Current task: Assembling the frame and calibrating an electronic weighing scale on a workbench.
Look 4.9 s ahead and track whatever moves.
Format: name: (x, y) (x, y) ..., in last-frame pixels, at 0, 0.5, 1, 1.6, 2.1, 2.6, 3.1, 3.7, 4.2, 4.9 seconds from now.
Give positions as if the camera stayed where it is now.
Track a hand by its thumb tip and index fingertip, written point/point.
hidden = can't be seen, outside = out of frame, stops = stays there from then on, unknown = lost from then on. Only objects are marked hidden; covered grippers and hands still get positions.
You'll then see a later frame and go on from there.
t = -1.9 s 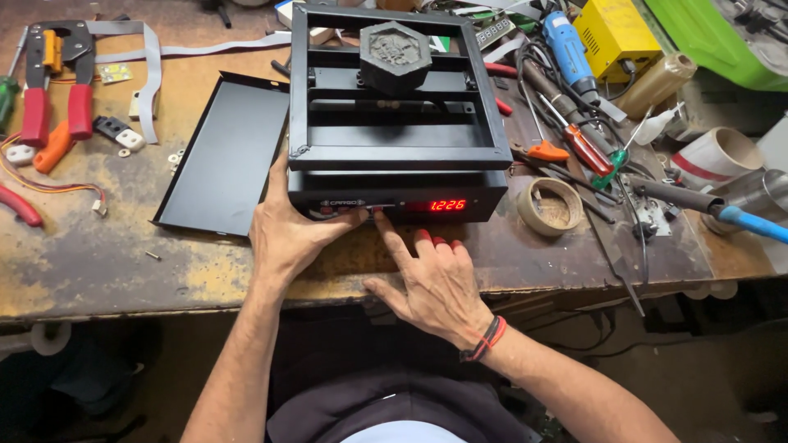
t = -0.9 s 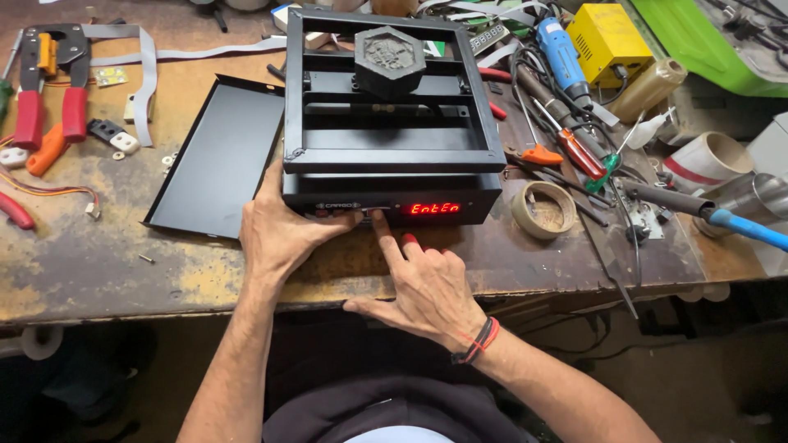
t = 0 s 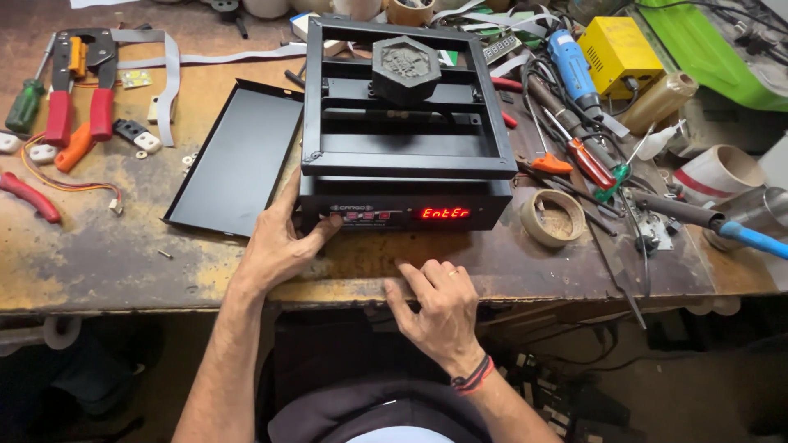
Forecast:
left hand: (338, 220)/(309, 158) (337, 221)/(298, 158) (364, 220)/(298, 164) (371, 220)/(310, 166) (355, 222)/(291, 165) (355, 222)/(289, 168) (331, 227)/(295, 165) (334, 224)/(293, 167) (328, 250)/(280, 195) (390, 350)/(387, 332)
right hand: (387, 283)/(403, 264) (390, 281)/(404, 265) (391, 279)/(404, 266) (391, 279)/(403, 268) (392, 279)/(404, 267) (392, 279)/(403, 267) (391, 278)/(403, 267) (392, 278)/(402, 267) (393, 280)/(403, 268) (462, 259)/(466, 260)

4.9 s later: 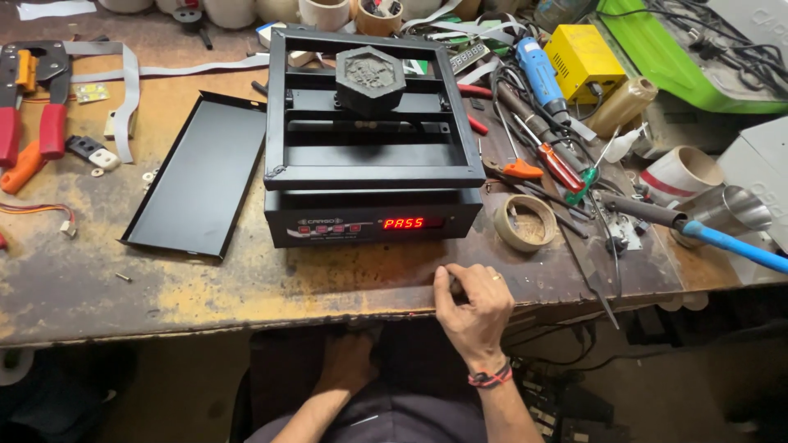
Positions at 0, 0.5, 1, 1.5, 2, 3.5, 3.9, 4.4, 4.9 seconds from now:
left hand: (376, 360)/(372, 341) (372, 358)/(370, 346) (367, 354)/(365, 359) (376, 361)/(374, 348) (378, 363)/(369, 357) (379, 362)/(372, 356) stops
right hand: (441, 268)/(445, 269) (440, 266)/(445, 270) (440, 267)/(445, 271) (440, 267)/(445, 272) (441, 268)/(446, 273) (419, 92)/(379, 58) (396, 87)/(370, 81) stops

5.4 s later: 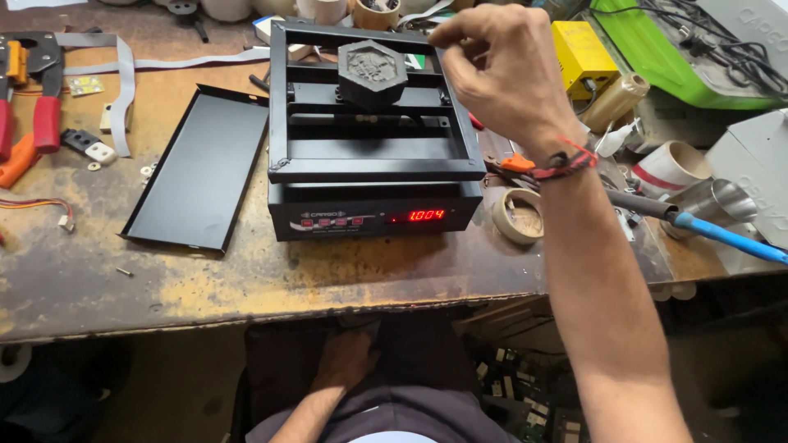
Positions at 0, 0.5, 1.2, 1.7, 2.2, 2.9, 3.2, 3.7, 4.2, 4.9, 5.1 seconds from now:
hexagonal iron calibration weight: (372, 73) (372, 73) (372, 73) (374, 67) (428, 55) (374, 69) (368, 73) (375, 76) (375, 76) (368, 71) (394, 67)
right hand: (454, 44)/(432, 31) (430, 79)/(416, 64) (359, 89)/(378, 15) (356, 91)/(371, 16) (415, 104)/(449, 17) (351, 93)/(361, 13) (359, 99)/(364, 26) (409, 188)/(406, 151) (376, 140)/(388, 80) (353, 100)/(393, 60) (374, 100)/(404, 56)

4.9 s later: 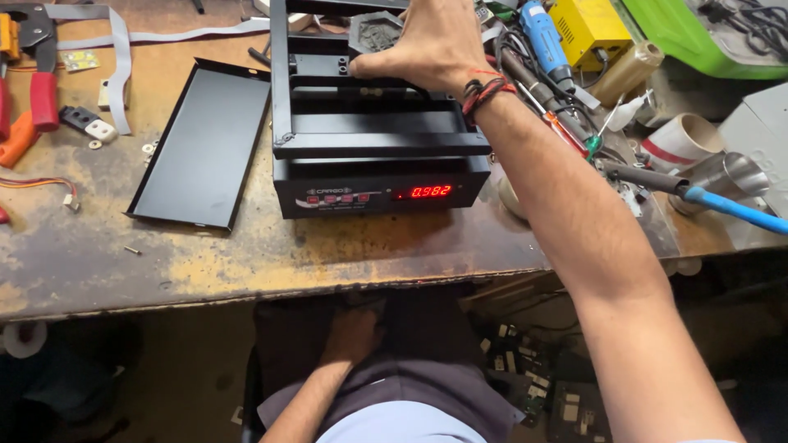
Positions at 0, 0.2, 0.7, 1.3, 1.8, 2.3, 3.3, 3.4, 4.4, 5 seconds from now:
hexagonal iron calibration weight: (379, 38) (410, 32) (495, 234) (484, 237) (477, 251) (394, 297) (143, 107) (155, 89) (143, 57) (143, 57)
left hand: (383, 330)/(378, 321) (382, 332)/(374, 327) (385, 334)/(376, 328) (381, 330)/(374, 323) (416, 341)/(408, 316) (406, 334)/(381, 256) (172, 109)/(115, 76) (178, 87)/(120, 62) (163, 64)/(100, 40) (341, 212)/(272, 171)
right hand: (364, 69)/(405, 27) (388, 68)/(420, 19) (468, 263)/(489, 193) (460, 265)/(519, 195) (450, 272)/(490, 219) (386, 329)/(402, 247) (461, 246)/(468, 245) (459, 246)/(466, 246) (479, 225)/(484, 220) (523, 181)/(478, 184)

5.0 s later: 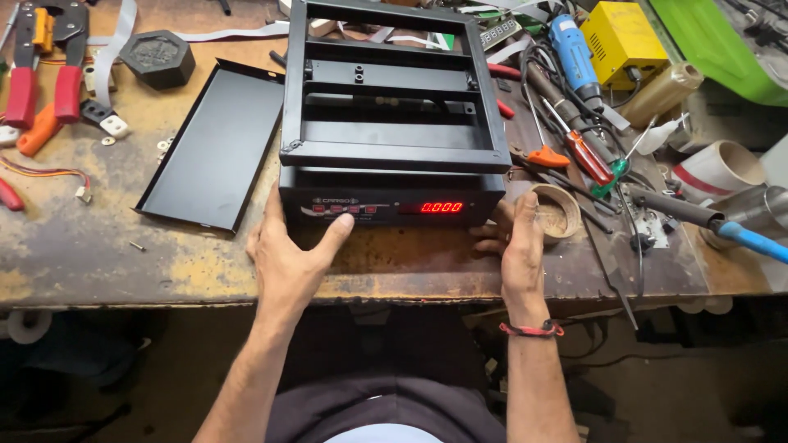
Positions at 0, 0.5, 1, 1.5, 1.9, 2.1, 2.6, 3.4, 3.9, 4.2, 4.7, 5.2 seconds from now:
black electronic weighing scale: (393, 121) (392, 132) (393, 148) stops
black sheet metal cover tray: (213, 145) (213, 145) (213, 145) (213, 145) (229, 137) (227, 135) (221, 126) (232, 112) (231, 120) (227, 121) (226, 128) (219, 128)
left hand: (347, 221)/(282, 175) (341, 225)/(281, 191) (320, 243)/(276, 215) (259, 215)/(158, 158) (253, 199)/(162, 147) (252, 198)/(152, 142) (248, 194)/(157, 146) (252, 168)/(167, 111) (250, 175)/(162, 124) (253, 180)/(162, 125) (262, 195)/(158, 140) (247, 194)/(150, 151)
right hand: (538, 199)/(491, 197) (525, 215)/(486, 220) (527, 229)/(493, 234) (510, 241)/(514, 237) (503, 244)/(508, 241) (503, 243)/(508, 241) (500, 246)/(505, 243) (498, 245)/(503, 243) (498, 244)/(502, 243) (498, 246)/(502, 243) (499, 247)/(503, 245) (502, 248)/(508, 243)

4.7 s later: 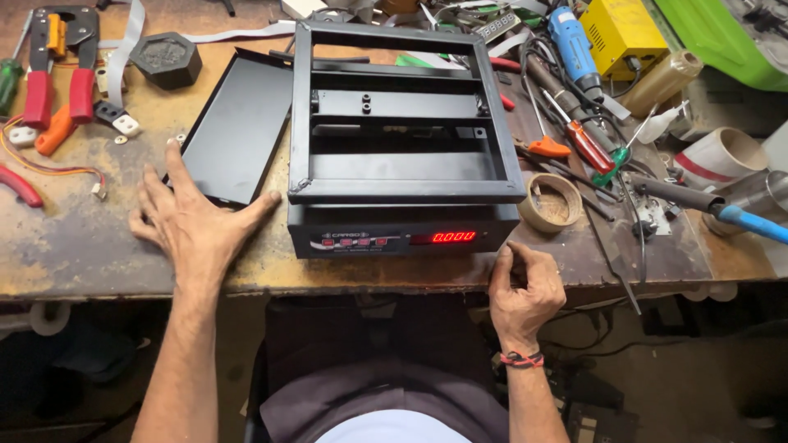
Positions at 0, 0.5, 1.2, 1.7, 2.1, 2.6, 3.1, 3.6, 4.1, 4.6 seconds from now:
black sheet metal cover tray: (235, 129) (227, 129) (217, 121) (202, 118) stops
brown tape roll: (550, 202) (550, 202) (553, 190) (597, 98) (586, 104) stops
left hand: (271, 195)/(167, 141) (256, 194)/(159, 152) (258, 194)/(187, 161) (256, 197)/(191, 170) (255, 200)/(193, 171) (274, 96)/(270, 118) (339, 22)/(338, 60) (329, 57)/(334, 76) (333, 52)/(338, 76) outside/(345, 34)
right hand: (509, 245)/(513, 243) (512, 246)/(518, 242) (538, 213)/(559, 203) (580, 119)/(600, 112) (547, 162)/(564, 151) (527, 210)/(534, 208) (538, 120)/(507, 139) (466, 47)/(450, 79) (465, 57)/(453, 86) (465, 61)/(454, 88)

